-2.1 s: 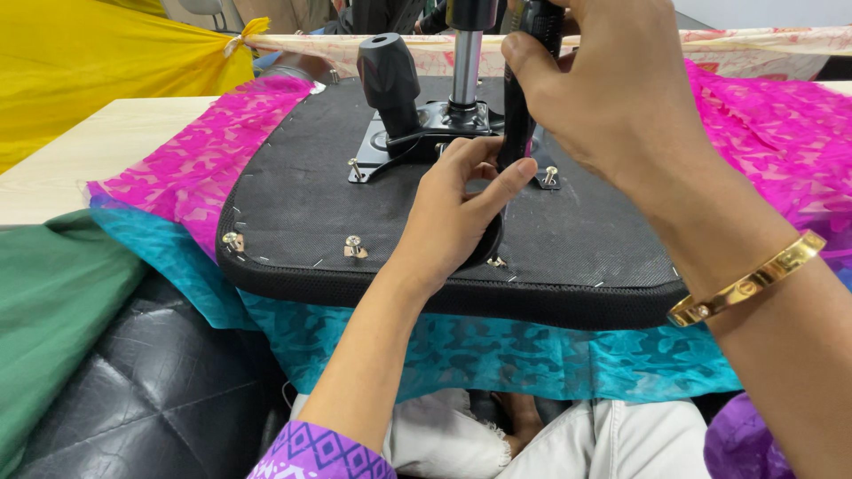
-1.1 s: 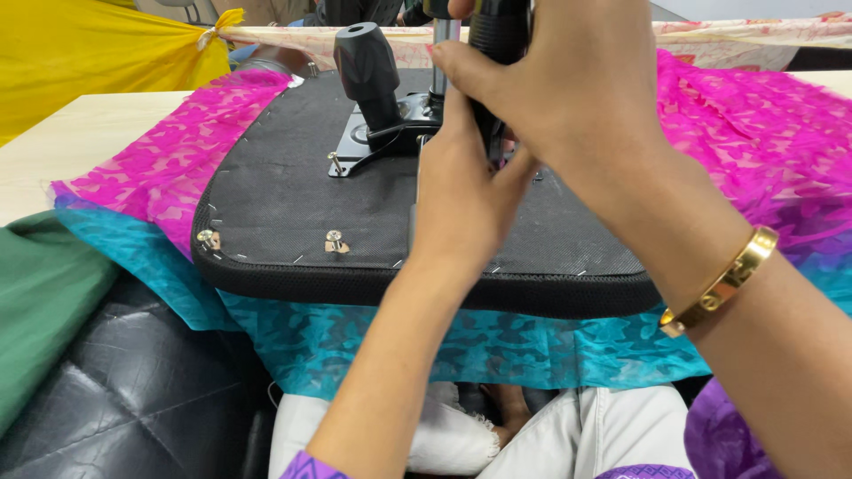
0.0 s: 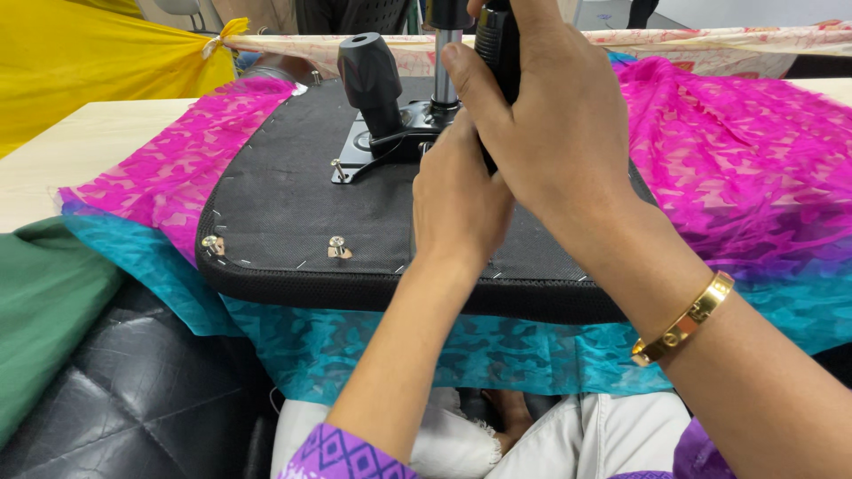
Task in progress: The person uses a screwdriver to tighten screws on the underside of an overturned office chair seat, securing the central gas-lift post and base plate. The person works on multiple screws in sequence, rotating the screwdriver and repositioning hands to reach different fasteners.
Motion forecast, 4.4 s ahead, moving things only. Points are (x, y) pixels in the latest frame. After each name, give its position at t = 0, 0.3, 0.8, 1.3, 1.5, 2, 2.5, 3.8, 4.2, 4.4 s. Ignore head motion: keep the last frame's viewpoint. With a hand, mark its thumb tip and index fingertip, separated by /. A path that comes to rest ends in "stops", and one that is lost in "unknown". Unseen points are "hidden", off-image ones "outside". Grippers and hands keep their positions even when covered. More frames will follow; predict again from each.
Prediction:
black-handled screwdriver: (498, 93) (503, 92) (511, 96) (510, 96) (507, 96) (501, 105) (495, 102) (518, 107) (507, 105) (507, 105)
left hand: (523, 134)/(493, 124) (509, 140)/(490, 144) (515, 152)/(502, 139) (511, 153)/(495, 129) (514, 146)/(495, 124) (512, 165)/(505, 144) (517, 161)/(495, 133) (512, 161)/(529, 141) (519, 168)/(517, 150) (517, 163)/(515, 147)
right hand: (448, 47)/outside (458, 60)/(489, 13) (470, 68)/outside (471, 57)/outside (465, 55)/outside (464, 71)/(489, 27) (458, 65)/(490, 18) (488, 78)/outside (486, 96)/outside (474, 98)/(504, 5)

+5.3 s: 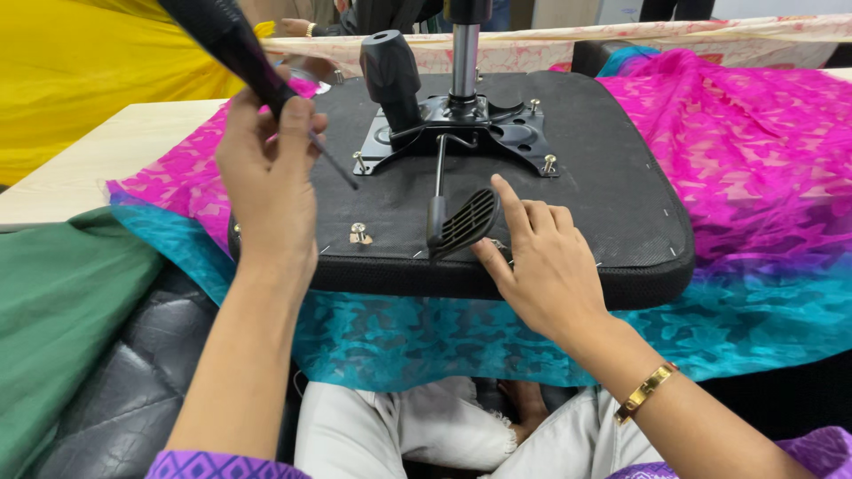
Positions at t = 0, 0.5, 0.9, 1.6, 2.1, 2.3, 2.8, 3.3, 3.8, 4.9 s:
black-handled screwdriver: (262, 77) (289, 101) (331, 90) (353, 89) (338, 93) (359, 92) (365, 93) (346, 96) (350, 96) (365, 95)
left hand: (299, 100)/(290, 81) (330, 142)/(319, 117) (355, 129)/(341, 111) (379, 148)/(339, 111) (350, 126)/(337, 109) (361, 126)/(353, 99) (369, 136)/(353, 107) (372, 139)/(333, 119) (369, 137)/(339, 107) (370, 132)/(354, 106)
right hand: (477, 246)/(503, 179) (482, 249)/(498, 226) (481, 135)/(480, 110) (343, 122)/(361, 108) (351, 130)/(344, 85) (358, 117)/(346, 85) (350, 128)/(364, 99) (346, 128)/(363, 109) (344, 126)/(341, 97) (350, 118)/(337, 73)

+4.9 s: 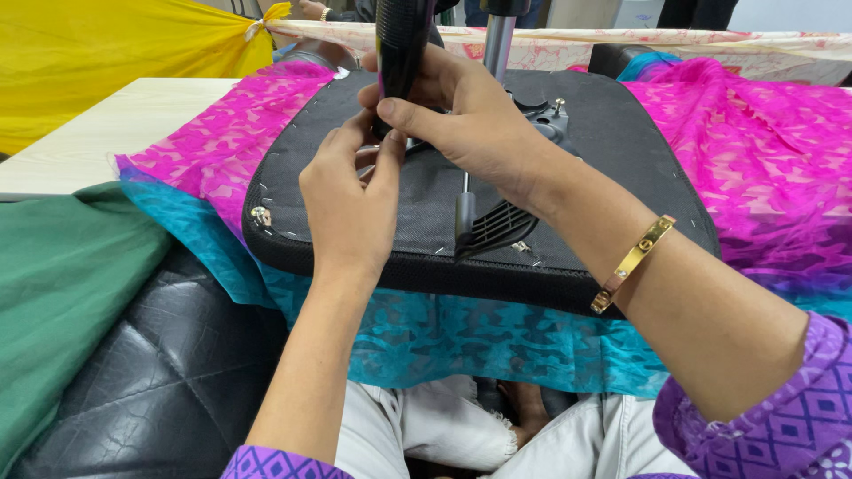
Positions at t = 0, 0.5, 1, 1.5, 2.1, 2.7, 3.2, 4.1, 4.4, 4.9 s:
black-handled screwdriver: (395, 88) (390, 89) (406, 95) (409, 95) (378, 93) (390, 95) (383, 93) (363, 93) (372, 96) (375, 96)
left hand: (398, 127)/(382, 99) (395, 127)/(373, 113) (412, 209)/(391, 187) (390, 223)/(385, 215) (389, 209)/(379, 213) (393, 211)/(379, 211) (388, 209)/(382, 206) (395, 212)/(380, 213) (391, 212)/(381, 212) (388, 211)/(385, 206)
right hand: (381, 111)/(367, 62) (386, 119)/(372, 78) (376, 127)/(397, 116) (380, 120)/(388, 93) (356, 123)/(354, 74) (358, 133)/(396, 100) (371, 135)/(371, 94) (341, 136)/(361, 79) (331, 126)/(343, 65) (365, 136)/(366, 126)

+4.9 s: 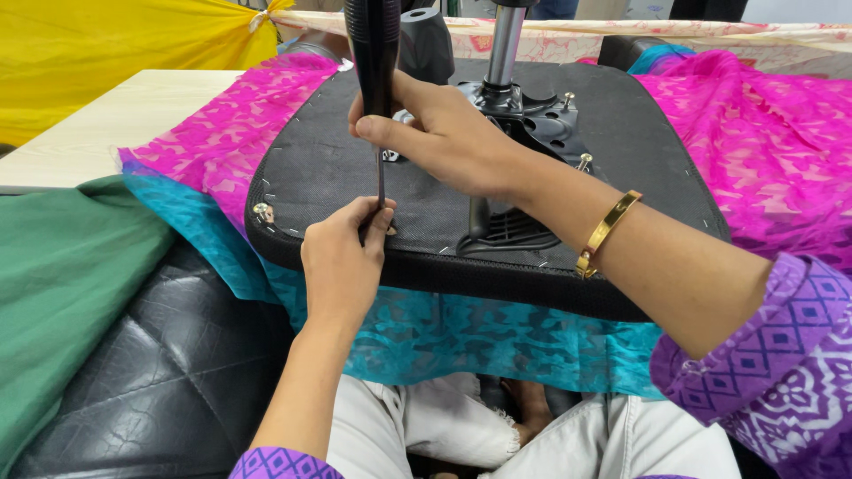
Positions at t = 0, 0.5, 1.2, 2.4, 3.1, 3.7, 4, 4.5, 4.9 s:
black-handled screwdriver: (377, 90) (378, 93) (369, 89) (370, 96) (345, 88) (371, 97) (370, 95) (348, 102) (353, 98)
left hand: (389, 208)/(387, 203) (389, 181)/(375, 179) (401, 201)/(391, 183) (396, 201)/(380, 186) (381, 204)/(383, 179) (391, 199)/(372, 187) (387, 199)/(383, 190) (394, 202)/(389, 181) (391, 205)/(387, 175)
right hand: (365, 131)/(368, 122) (349, 143)/(379, 92) (358, 127)/(380, 103) (356, 144)/(387, 111) (370, 150)/(362, 83) (361, 161)/(383, 111) (360, 153)/(373, 83) (360, 153)/(363, 110) (364, 141)/(356, 82)

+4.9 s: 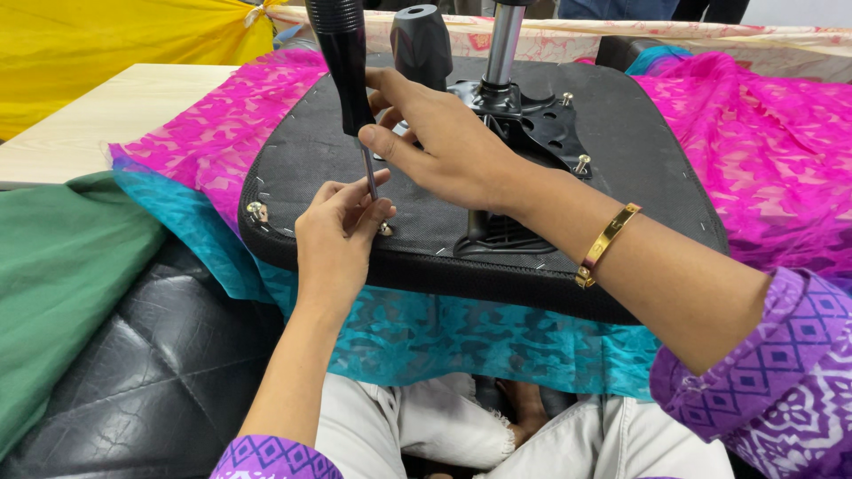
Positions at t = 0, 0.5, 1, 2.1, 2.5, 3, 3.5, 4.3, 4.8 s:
black-handled screwdriver: (353, 90) (368, 90) (373, 90) (365, 87) (372, 84) (380, 89) (373, 89) (357, 93) (360, 90)
left hand: (391, 201)/(387, 171) (396, 202)/(390, 171) (396, 204)/(388, 187) (392, 200)/(382, 192) (391, 200)/(386, 184) (398, 195)/(380, 198) (400, 195)/(382, 181) (393, 189)/(393, 182) (387, 194)/(389, 165)
right hand: (363, 135)/(356, 75) (359, 140)/(362, 64) (351, 148)/(373, 85) (354, 136)/(384, 102) (367, 126)/(372, 83) (358, 144)/(376, 84) (359, 136)/(373, 87) (364, 134)/(372, 103) (362, 132)/(374, 97)

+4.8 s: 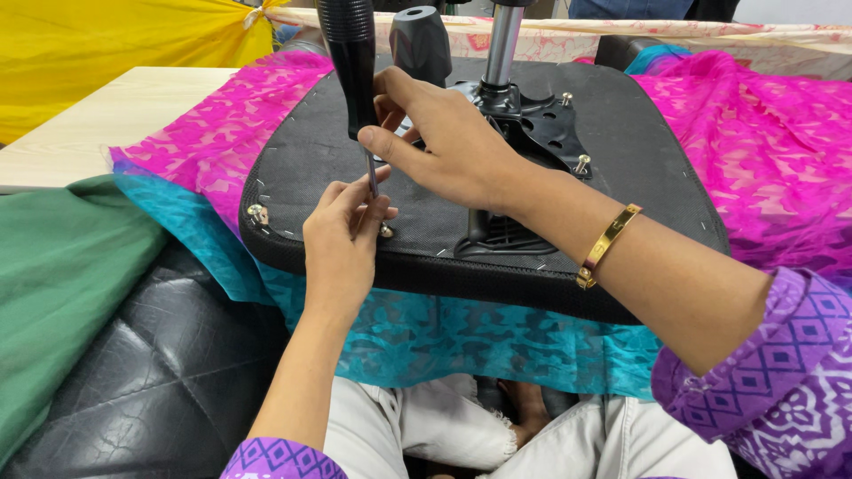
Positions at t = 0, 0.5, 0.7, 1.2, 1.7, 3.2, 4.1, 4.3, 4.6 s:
black-handled screwdriver: (358, 93) (373, 93) (372, 92) (375, 94) (374, 92) (366, 96) (376, 97) stops
left hand: (386, 196)/(388, 167) (392, 194)/(366, 176) (390, 193)/(380, 194) (394, 192)/(363, 177) (389, 194)/(394, 184) (406, 208)/(396, 189) (405, 203)/(388, 173) (403, 200)/(378, 190) (394, 203)/(387, 195)
right hand: (360, 135)/(372, 100) (353, 151)/(366, 82) (358, 154)/(359, 81) (362, 142)/(373, 90) (372, 126)/(383, 94) (349, 143)/(354, 82) (366, 120)/(376, 47) (348, 141)/(384, 55) (356, 129)/(367, 47)

